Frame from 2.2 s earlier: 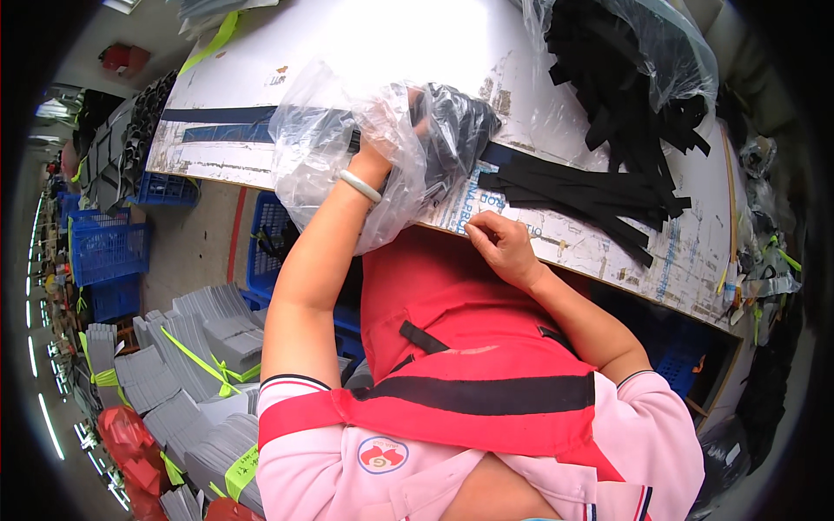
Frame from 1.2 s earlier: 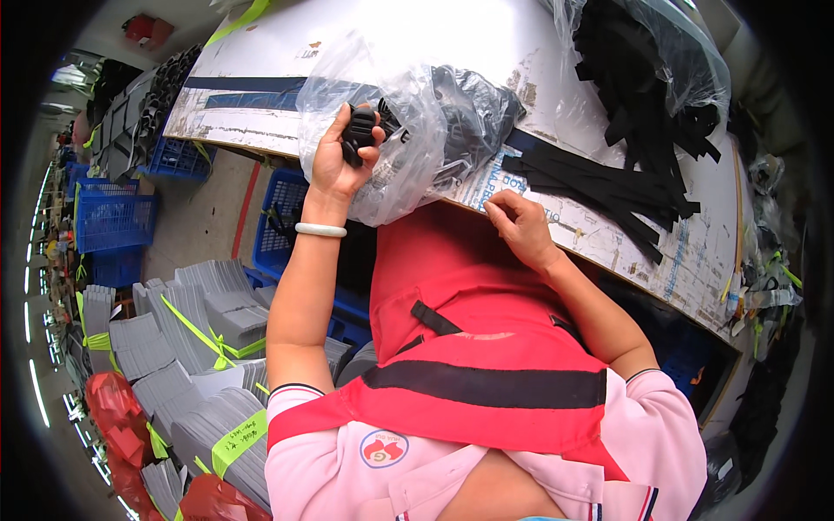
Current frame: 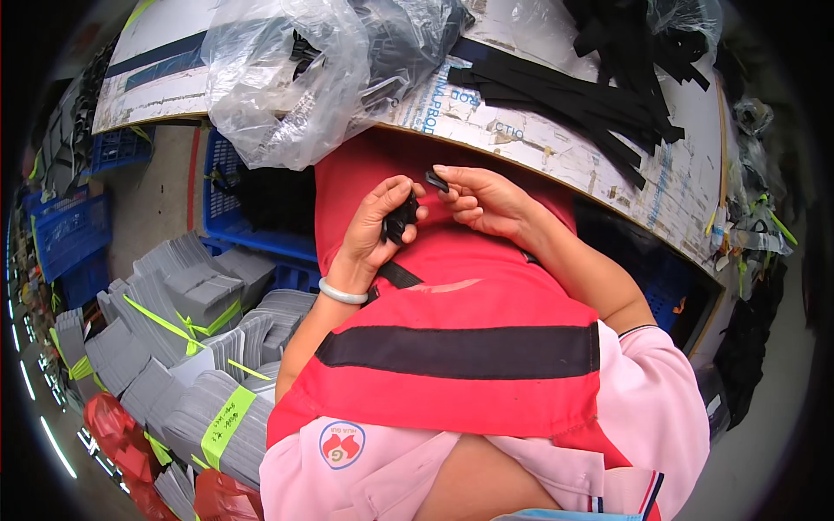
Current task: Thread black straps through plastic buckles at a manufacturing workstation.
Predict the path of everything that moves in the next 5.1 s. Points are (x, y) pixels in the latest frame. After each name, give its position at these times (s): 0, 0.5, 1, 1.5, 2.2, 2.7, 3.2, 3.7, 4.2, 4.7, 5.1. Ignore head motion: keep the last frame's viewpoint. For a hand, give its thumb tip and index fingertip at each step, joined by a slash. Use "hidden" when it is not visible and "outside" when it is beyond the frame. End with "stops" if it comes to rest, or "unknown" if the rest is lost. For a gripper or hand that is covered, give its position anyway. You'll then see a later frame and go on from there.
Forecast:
handful of black plastic buckles: (399, 218) (399, 213) (395, 208) (401, 203) (389, 179) (394, 186) (389, 216) (399, 217) (349, 250) (344, 234) (380, 224)
black plastic buckle: (437, 181) (416, 175) (411, 155) (424, 153) (414, 150) (414, 158) (418, 153) (424, 159) (387, 211) hidden hidden
black webbing strap: hidden hidden (562, 126) (481, 205) (470, 216) (465, 203) (458, 198) (432, 180) (386, 187) hidden hidden
black plastic buckle: hidden hidden hidden hidden hidden hidden hidden hidden hidden (343, 210) (395, 191)
left hand: (396, 182)/(411, 177) (416, 180)/(422, 175) (413, 166)/(416, 162) (420, 171)/(421, 159) (412, 169)/(407, 157) (411, 172)/(408, 160) (408, 165)/(414, 158) (416, 172)/(416, 161) (371, 217)/(376, 207) (323, 193)/(344, 181) (375, 183)/(404, 199)
right hand: (442, 169)/(444, 180) (486, 102)/(492, 91) (490, 87)/(497, 74) (436, 159)/(438, 170) (427, 146)/(426, 158) (427, 142)/(420, 152) (438, 175)/(428, 161) (435, 171)/(436, 155) (394, 163)/(398, 176) (349, 216)/(358, 216) (401, 189)/(410, 194)

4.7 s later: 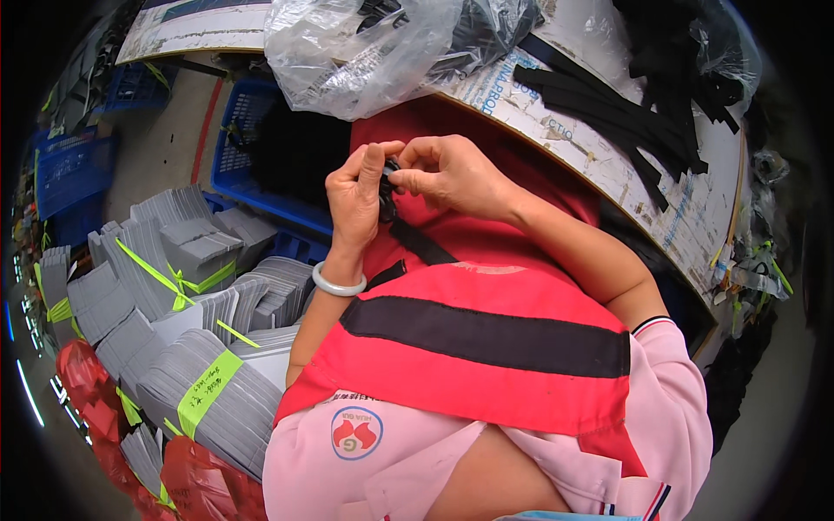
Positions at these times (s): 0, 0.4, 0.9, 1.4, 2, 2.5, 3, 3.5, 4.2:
handful of black plastic buckles: (386, 195) (423, 192) (425, 175) (440, 187) (444, 180) (426, 181) (438, 190) (363, 216) (406, 202)
black plastic buckle: (391, 169) (446, 162) (452, 139) (462, 121) (467, 121) (457, 133) (465, 132) (403, 172) hidden
black webbing strap: hidden hidden (627, 109) (522, 198) (509, 203) (504, 192) (473, 160) (444, 170) hidden
left hand: (375, 147)/(394, 142) (429, 150)/(451, 173) (432, 133)/(449, 149) (462, 141)/(472, 130) (456, 139)/(456, 121) (444, 136)/(452, 133) (455, 139)/(457, 130) (388, 167)/(396, 162) (422, 153)/(431, 148)
right hand: (398, 176)/(404, 180) (454, 162)/(460, 169) (563, 66)/(566, 54) (483, 138)/(477, 145) (494, 115)/(483, 128) (472, 143)/(470, 132) (474, 143)/(480, 132) (475, 108)/(473, 119) (454, 146)/(457, 153)

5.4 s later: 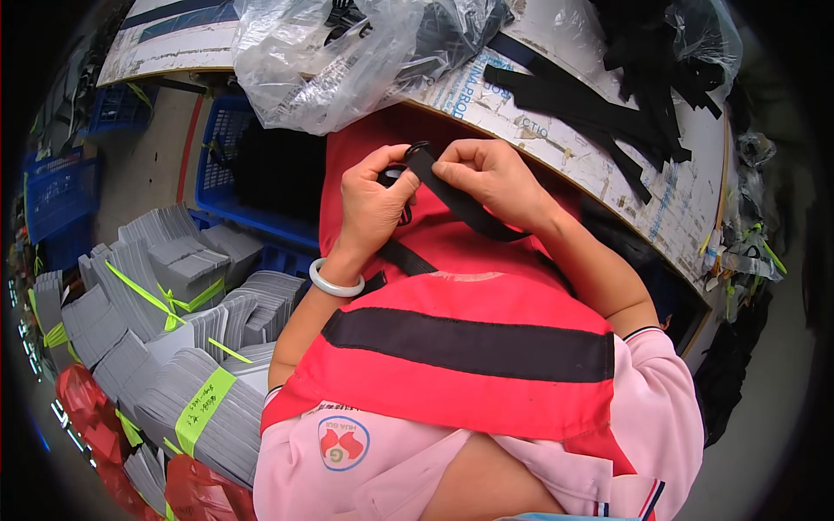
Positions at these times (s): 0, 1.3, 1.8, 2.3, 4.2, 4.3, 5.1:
handful of black plastic buckles: (397, 195) (398, 213) (394, 205) (398, 211) (397, 200) (397, 200) (407, 184)
black webbing strap: (469, 211) (464, 193) (434, 176) (430, 181) hidden hidden hidden
black webbing strap: hidden hidden hidden hidden (597, 138) (598, 139) (485, 223)
left hand: (420, 169)/(418, 155) (419, 173)/(416, 158) (402, 152)/(406, 146) (410, 161)/(412, 150) (405, 166)/(401, 168) (408, 167)/(404, 168) (427, 182)/(429, 165)
right hand: (441, 171)/(442, 182) (436, 151)/(423, 152) (439, 172)/(453, 186) (433, 165)/(447, 183) (533, 106)/(534, 91) (534, 105)/(535, 91) (444, 183)/(451, 201)

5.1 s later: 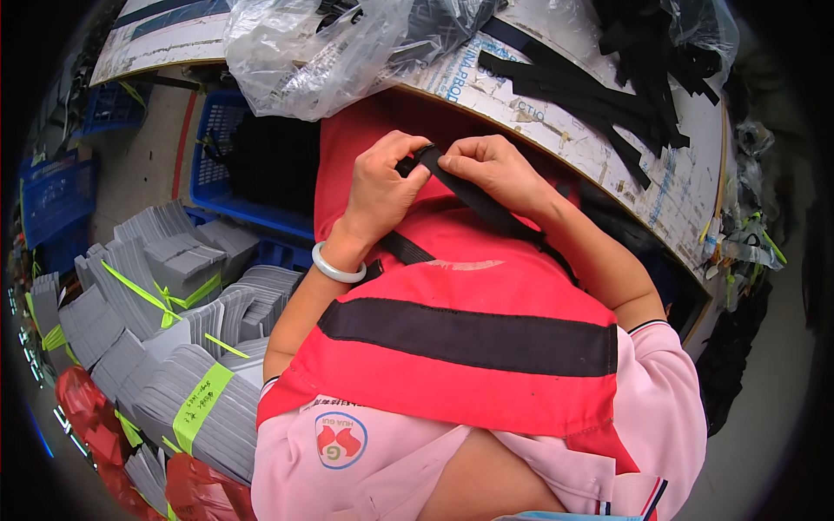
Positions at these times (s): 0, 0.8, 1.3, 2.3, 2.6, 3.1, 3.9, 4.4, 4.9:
handful of black plastic buckles: (405, 167) (398, 198) (399, 195) (293, 184) (383, 167) (392, 191) (393, 169) (391, 171) (382, 164)
black webbing strap: (485, 206) (483, 191) (441, 162) hidden hidden hidden hidden hidden hidden
black plastic buckle: hidden hidden hidden hidden (411, 158) (430, 151) (422, 136) (409, 130) (427, 137)
black webbing strap: hidden hidden hidden (572, 93) (581, 64) (500, 191) (465, 186) (431, 146) (431, 160)
left hand: (426, 164)/(428, 148) (419, 157)/(421, 146) (415, 144)/(418, 136) (278, 177)/(289, 154) (402, 166)/(407, 141) (414, 167)/(422, 142) (414, 153)/(415, 136) (403, 135)/(409, 129) (413, 146)/(416, 134)
right hand: (443, 166)/(450, 184) (442, 138)/(433, 140) (442, 153)/(447, 144) (511, 75)/(513, 61) (535, 56)/(531, 40) (439, 145)/(437, 149) (440, 122)/(432, 132) (442, 146)/(440, 139) (434, 143)/(438, 132)

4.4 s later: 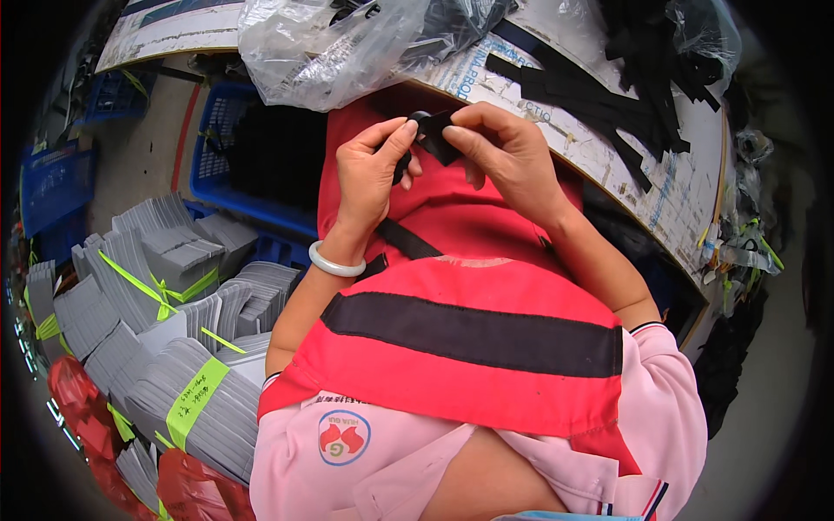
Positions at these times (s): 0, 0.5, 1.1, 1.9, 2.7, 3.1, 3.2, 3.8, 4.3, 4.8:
handful of black plastic buckles: (400, 165) (391, 158) (233, 208) (408, 174) (407, 167) (400, 164) (404, 163) (387, 182) (300, 170) hidden
black plastic buckle: (420, 125) (438, 133) hidden hidden hidden hidden hidden hidden hidden hidden
black plastic buckle: hidden hidden hidden (425, 145) (425, 140) (422, 120) (428, 124) (419, 162) hidden hidden
black webbing strap: hidden hidden (615, 109) (504, 172) (477, 176) (445, 145) (451, 151) (437, 136) hidden hidden
left hand: (414, 130)/(419, 124) (423, 141)/(426, 129) (221, 190)/(226, 172) (410, 133)/(433, 129) (420, 127)/(431, 125) (412, 126)/(418, 121) (417, 129)/(421, 122) (401, 157)/(410, 151) (304, 171)/(302, 145) (415, 148)/(420, 146)
right hand: (453, 140)/(451, 134) (445, 138)/(448, 128) (549, 101)/(555, 83) (466, 133)/(466, 145) (443, 126)/(430, 129) (455, 140)/(457, 145) (452, 139)/(461, 152) (455, 119)/(452, 130) (528, 137)/(537, 106) (514, 134)/(516, 127)

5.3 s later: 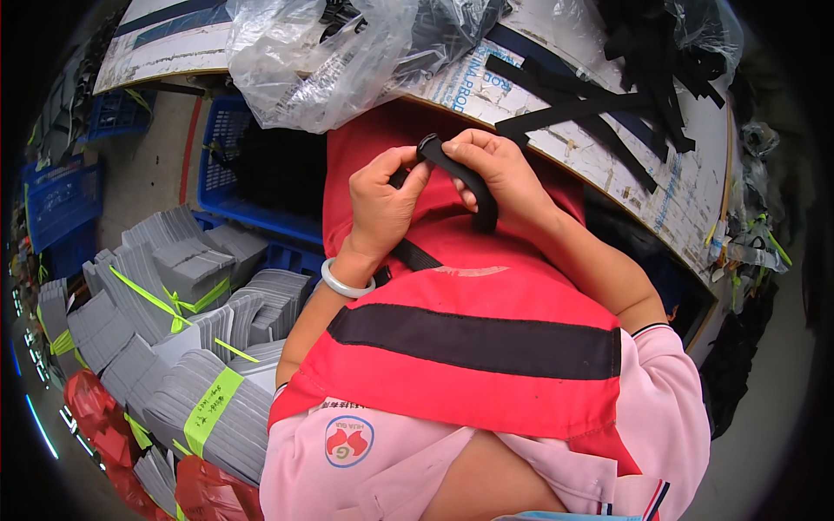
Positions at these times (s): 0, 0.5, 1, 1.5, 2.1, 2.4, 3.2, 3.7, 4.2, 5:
black webbing strap: (485, 202) (478, 201) (444, 151) (444, 167) (328, 171) hidden hidden hidden hidden hidden
black plastic buckle: (397, 177) (395, 186) hidden hidden (234, 220) (353, 172) (409, 152) (412, 142) (421, 161) hidden
black webbing strap: (573, 111) (573, 111) (573, 111) (573, 111) (571, 107) (579, 131) (460, 208) (421, 169) (432, 187) hidden
left hand: (428, 164)/(425, 153) (428, 174)/(429, 163) (419, 147)/(427, 145) (429, 160)/(431, 151) (236, 211)/(233, 195) (357, 175)/(362, 153) (409, 171)/(408, 156) (399, 150)/(407, 141) (408, 167)/(411, 153) (400, 30)/(410, 12)
right hand: (449, 146)/(448, 160) (443, 141)/(434, 145) (455, 161)/(451, 153) (451, 147)/(452, 137) (509, 132)/(512, 112) (495, 153)/(489, 137) (425, 143)/(420, 151) (437, 160)/(433, 150) (431, 147)/(436, 162) (482, 102)/(483, 102)

